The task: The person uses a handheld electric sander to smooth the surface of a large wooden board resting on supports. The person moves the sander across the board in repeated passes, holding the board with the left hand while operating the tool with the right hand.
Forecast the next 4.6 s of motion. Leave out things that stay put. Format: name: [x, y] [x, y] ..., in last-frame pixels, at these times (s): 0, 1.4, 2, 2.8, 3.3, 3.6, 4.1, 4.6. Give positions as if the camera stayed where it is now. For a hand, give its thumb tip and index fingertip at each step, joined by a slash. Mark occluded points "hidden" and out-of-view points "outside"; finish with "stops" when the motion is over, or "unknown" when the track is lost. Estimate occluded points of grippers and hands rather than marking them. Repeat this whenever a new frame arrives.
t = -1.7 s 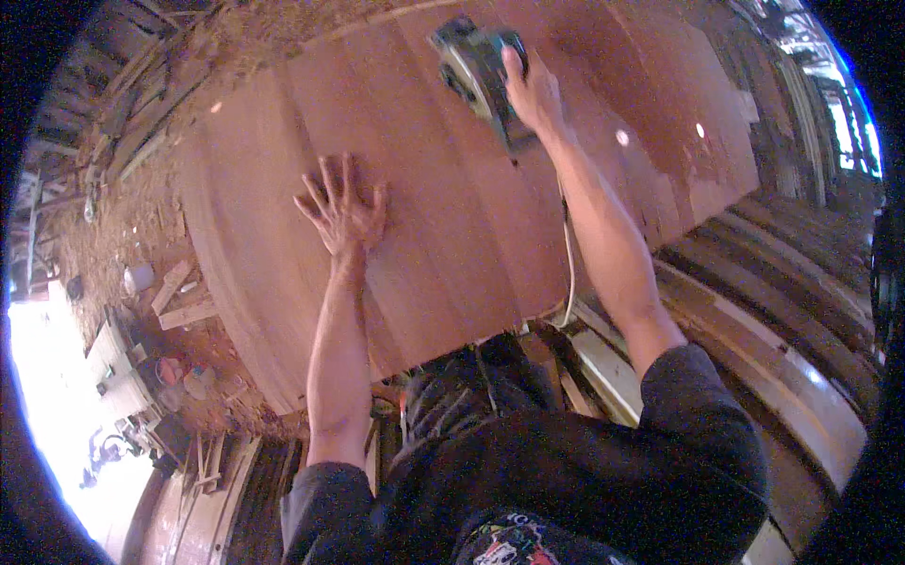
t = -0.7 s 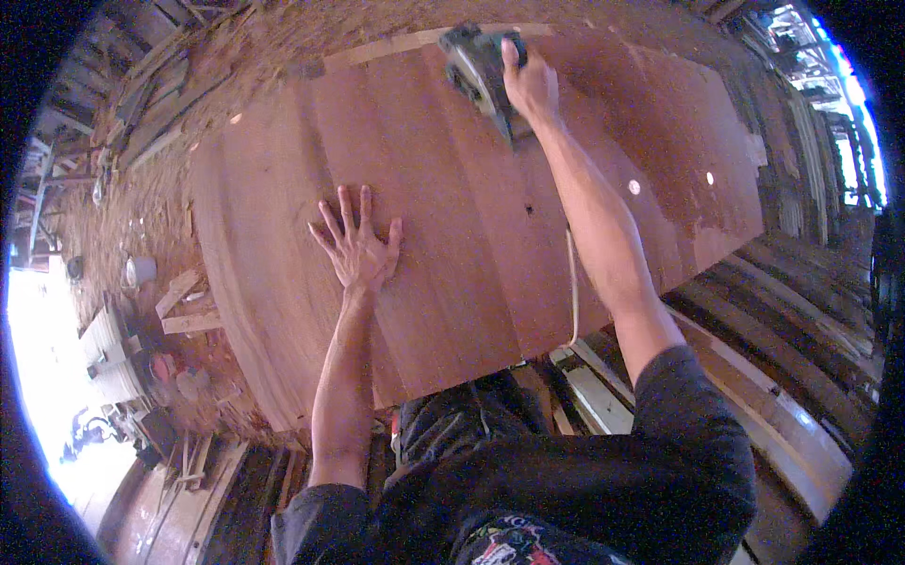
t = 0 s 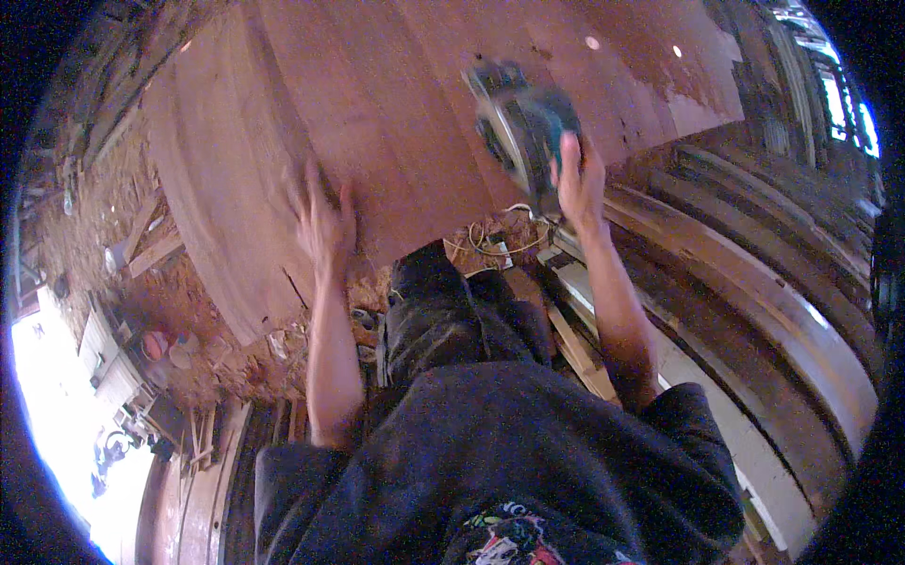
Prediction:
teal and grey electric sander: [523, 130] [535, 202] [525, 210] [461, 126] [456, 182] [417, 31] [570, 203] [598, 175]
left hand: [345, 182]/[305, 161] [350, 253]/[361, 250] [367, 253]/[364, 250] [367, 257]/[364, 254] [370, 258]/[357, 252] [366, 257]/[360, 253] [355, 251]/[359, 246] [365, 247]/[355, 245]
right hand: [566, 134]/[557, 135] [574, 214]/[567, 209] [561, 224]/[556, 219] [504, 107]/[488, 120] [501, 188]/[491, 193] outside [608, 221]/[603, 211] [638, 188]/[628, 181]

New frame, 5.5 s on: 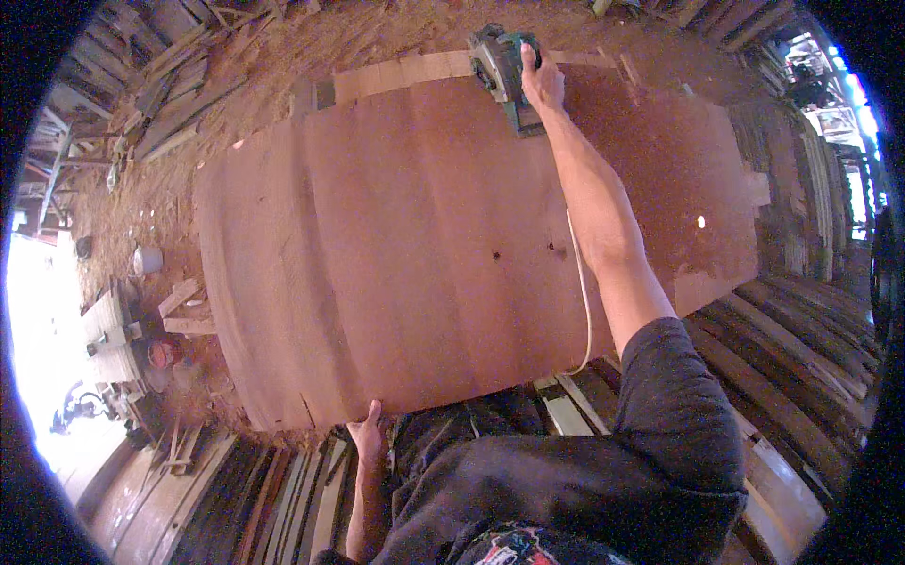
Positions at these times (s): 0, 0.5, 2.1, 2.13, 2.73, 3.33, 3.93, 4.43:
teal and grey electric sander: [506, 71] [557, 256] [581, 380] [583, 381] [582, 375] [586, 328] [539, 135] [565, 207]
left hand: [376, 402]/[356, 391] [284, 375]/[231, 388] [254, 398]/[200, 409] [255, 399]/[202, 410] [256, 401]/[201, 416] [320, 391]/[297, 414] [342, 416]/[347, 438] [341, 412]/[343, 431]
right hand: [522, 47]/[537, 54] [587, 257]/[582, 247] [599, 396]/[607, 379] [598, 396]/[605, 379] [596, 391]/[604, 370] [601, 338]/[606, 320] [564, 115]/[570, 118] [593, 196]/[594, 187]

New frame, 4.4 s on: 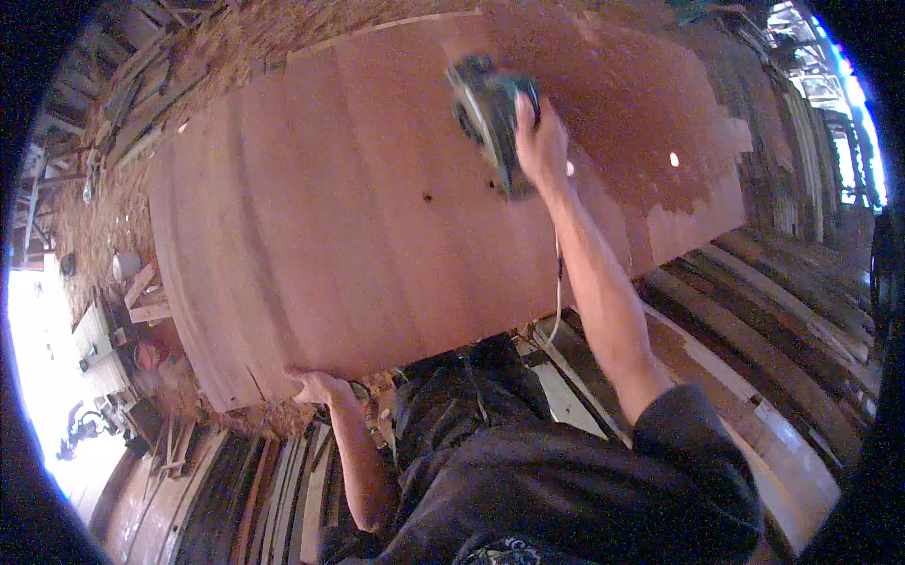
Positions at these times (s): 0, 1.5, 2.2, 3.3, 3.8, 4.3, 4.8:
teal and grey electric sander: [493, 119] [560, 228] [505, 60] [553, 182] [493, 24] [585, 297] [583, 291]
left hand: [282, 363]/[293, 389] [287, 359]/[307, 357] [291, 363]/[315, 358] [289, 359]/[311, 364] [293, 362]/[312, 355] [421, 330]/[423, 322] [434, 319]/[426, 317]
right hand: [520, 100]/[528, 98] [582, 236]/[596, 220] [530, 36]/[542, 45] [590, 184]/[591, 179] outside [618, 314]/[608, 303] [611, 318]/[609, 300]

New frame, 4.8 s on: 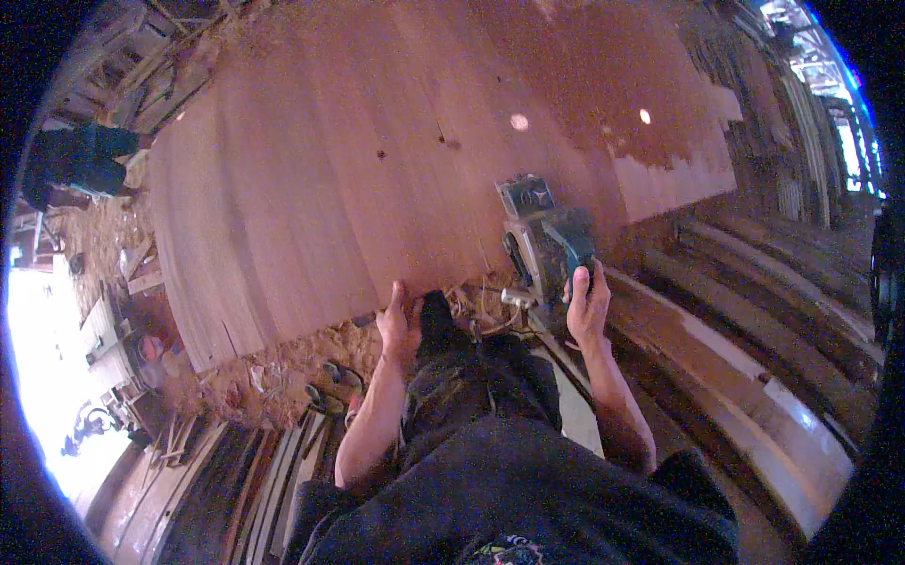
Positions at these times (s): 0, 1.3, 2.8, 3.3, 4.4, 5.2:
teal and grey electric sander: [546, 243] [451, 23] [547, 286] [489, 110] [493, 189] [457, 109]
left hand: [401, 284]/[396, 285] [404, 303]/[403, 304] [398, 284]/[405, 288] stops
right hand: [577, 268]/[577, 254] outside/[476, 1] [582, 306]/[577, 296] [517, 93]/[522, 101] [523, 190]/[523, 194] [478, 83]/[477, 94]

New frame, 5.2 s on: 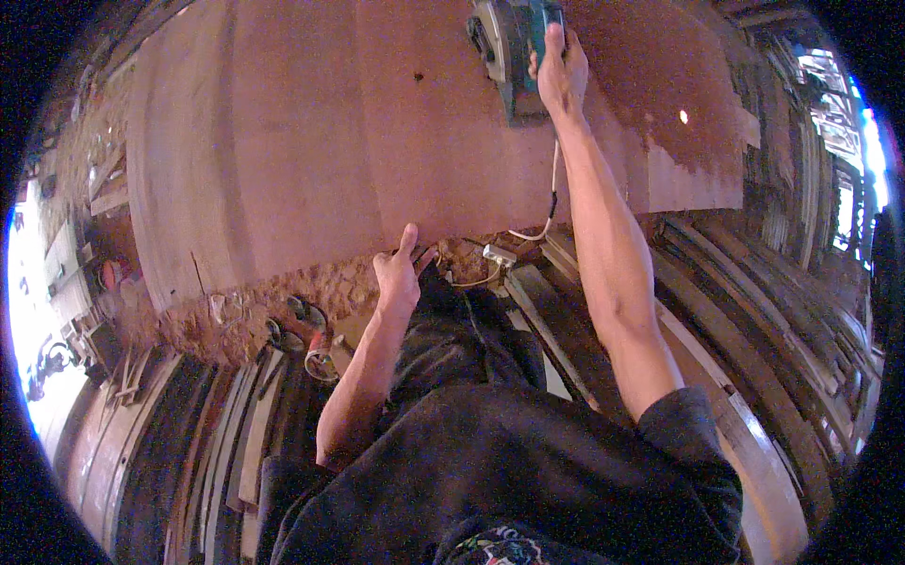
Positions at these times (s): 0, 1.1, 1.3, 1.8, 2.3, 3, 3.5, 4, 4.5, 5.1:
teal and grey electric sander: [515, 51] outside outside [516, 61] [543, 95] [554, 23] [590, 228] outside [548, 1] [607, 185]
left hand: [409, 226]/[408, 226] [413, 237]/[400, 243] [411, 241]/[403, 248] [406, 235]/[404, 236] [407, 232]/[407, 240] [410, 239]/[404, 239] [426, 219]/[416, 217] [425, 231]/[416, 236] [423, 238]/[409, 238] [449, 232]/[443, 231]
right hand: [550, 31]/[538, 42] outside outside [554, 59]/[546, 67] [581, 104]/[573, 108] [590, 11]/[590, 22] [615, 255]/[611, 249] outside outside [634, 216]/[637, 211]

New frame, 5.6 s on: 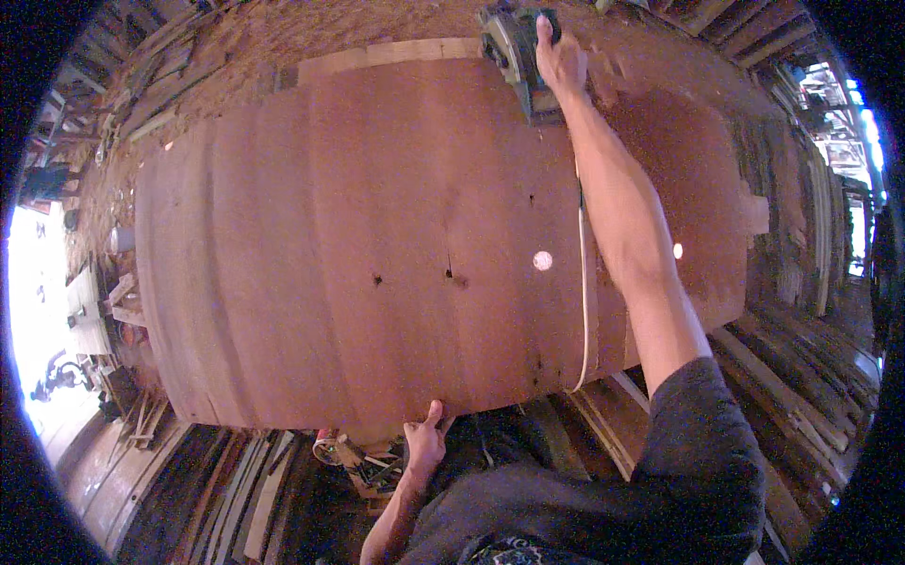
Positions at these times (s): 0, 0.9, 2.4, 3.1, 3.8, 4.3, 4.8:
teal and grey electric sander: [519, 54] [573, 380] [536, 125] [585, 281] [583, 213] [543, 89] [597, 383]
left hand: [434, 403]/[421, 397] [428, 387]/[425, 383] [430, 403]/[432, 410] [430, 396]/[426, 386] [425, 389]/[435, 389] [432, 400]/[430, 397] [459, 378]/[458, 369]
right hand: [532, 23]/[549, 32] [597, 414]/[596, 401] [566, 101]/[571, 108] [615, 299]/[614, 291] [616, 208]/[616, 208] [562, 46]/[574, 49] [618, 414]/[619, 401]

